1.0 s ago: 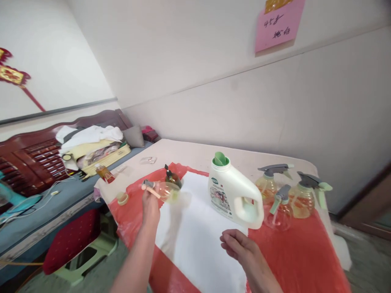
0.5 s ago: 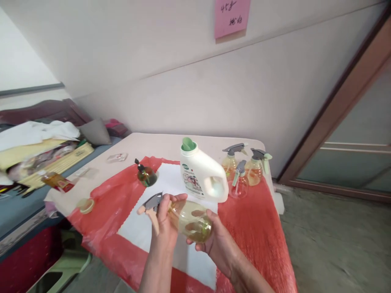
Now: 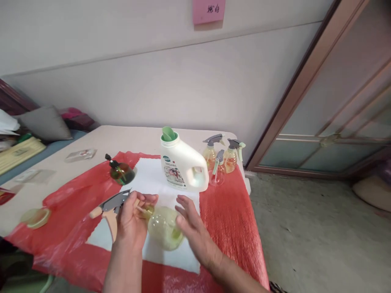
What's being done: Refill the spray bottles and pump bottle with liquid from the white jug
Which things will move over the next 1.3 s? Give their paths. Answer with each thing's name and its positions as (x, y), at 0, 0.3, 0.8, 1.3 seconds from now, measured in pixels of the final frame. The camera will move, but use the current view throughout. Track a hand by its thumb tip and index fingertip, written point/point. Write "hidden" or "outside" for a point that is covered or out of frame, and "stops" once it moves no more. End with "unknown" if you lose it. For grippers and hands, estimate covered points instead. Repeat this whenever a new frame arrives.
clear yellow spray bottle: (165, 227) (165, 237) (167, 226) (166, 228)
grey and peach trigger spray head: (112, 208) (124, 206) (34, 258) (52, 240)
left hand: (139, 191)/(143, 199) (146, 192)/(150, 197) (55, 222)/(72, 227) (75, 211)/(88, 215)
right hand: (172, 226)/(174, 204) (159, 256)/(161, 221) (164, 245)/(170, 209) (176, 178)/(188, 165)

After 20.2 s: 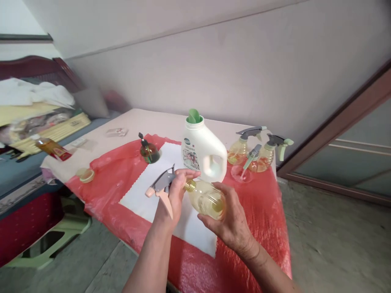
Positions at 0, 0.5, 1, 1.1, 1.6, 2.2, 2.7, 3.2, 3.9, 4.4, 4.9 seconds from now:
clear yellow spray bottle: (206, 199) (211, 199) (211, 210) (213, 212) (202, 199) (203, 206) (205, 212) (204, 208) (207, 204) (208, 213) (216, 219)
grey and peach trigger spray head: (162, 184) (170, 182) (173, 183) (174, 183) (159, 180) (169, 178) (172, 179) (171, 173) (171, 171) (181, 172) (210, 186)
right hand: (202, 212)/(215, 185) (206, 211)/(217, 185) (211, 212)/(207, 191) (215, 208)/(206, 194) (202, 217)/(213, 190) (216, 199)/(206, 198) (213, 196)/(196, 206) (216, 194)/(198, 197) (196, 218)/(220, 193) (219, 196)/(197, 209) (209, 241)/(213, 193)

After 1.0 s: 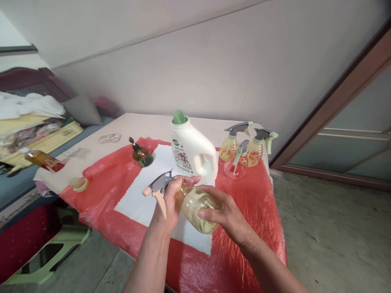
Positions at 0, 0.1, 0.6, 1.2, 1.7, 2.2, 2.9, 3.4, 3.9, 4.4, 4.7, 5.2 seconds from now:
clear yellow spray bottle: (200, 209) (201, 211) (192, 199) (193, 206) (196, 212) (195, 208) (197, 203) (198, 212) (205, 217) (244, 189) (260, 178) (259, 180)
grey and peach trigger spray head: (160, 185) (161, 185) (147, 184) (157, 181) (159, 182) (159, 176) (157, 174) (167, 175) (196, 185) (251, 170) (277, 163) (276, 165)
right hand: (199, 212)/(197, 190) (203, 207)/(195, 194) (192, 216)/(201, 189) (204, 198)/(197, 197) (204, 195)/(187, 206) (205, 193)/(189, 197) (187, 218)/(209, 192) (209, 194)/(188, 209) (199, 240)/(203, 192) unknown

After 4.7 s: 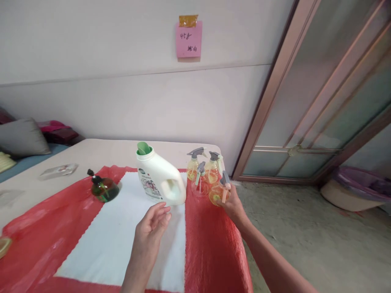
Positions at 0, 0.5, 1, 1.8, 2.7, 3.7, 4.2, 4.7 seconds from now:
dark green pump bottle: (105, 190) (105, 190) (108, 191) (165, 244) (155, 236) (151, 269) (156, 248) (147, 252)
black pump head with tube: (93, 175) (93, 175) (92, 178) (136, 201) (125, 214) (126, 220) (59, 232) (33, 250)
left hand: (169, 212)/(166, 205) (154, 209)/(155, 208) (99, 178)/(89, 180) (147, 211)/(153, 208) (144, 217)/(146, 212) (137, 231)/(146, 228) (77, 222)/(83, 220) (40, 241)/(62, 232)
right hand: (217, 195)/(225, 182) (195, 227)/(197, 214) (176, 238)/(167, 230) (178, 221)/(158, 232) (154, 261)/(160, 215) (163, 264)/(147, 230) (156, 271)/(158, 227) (146, 271)/(158, 226)

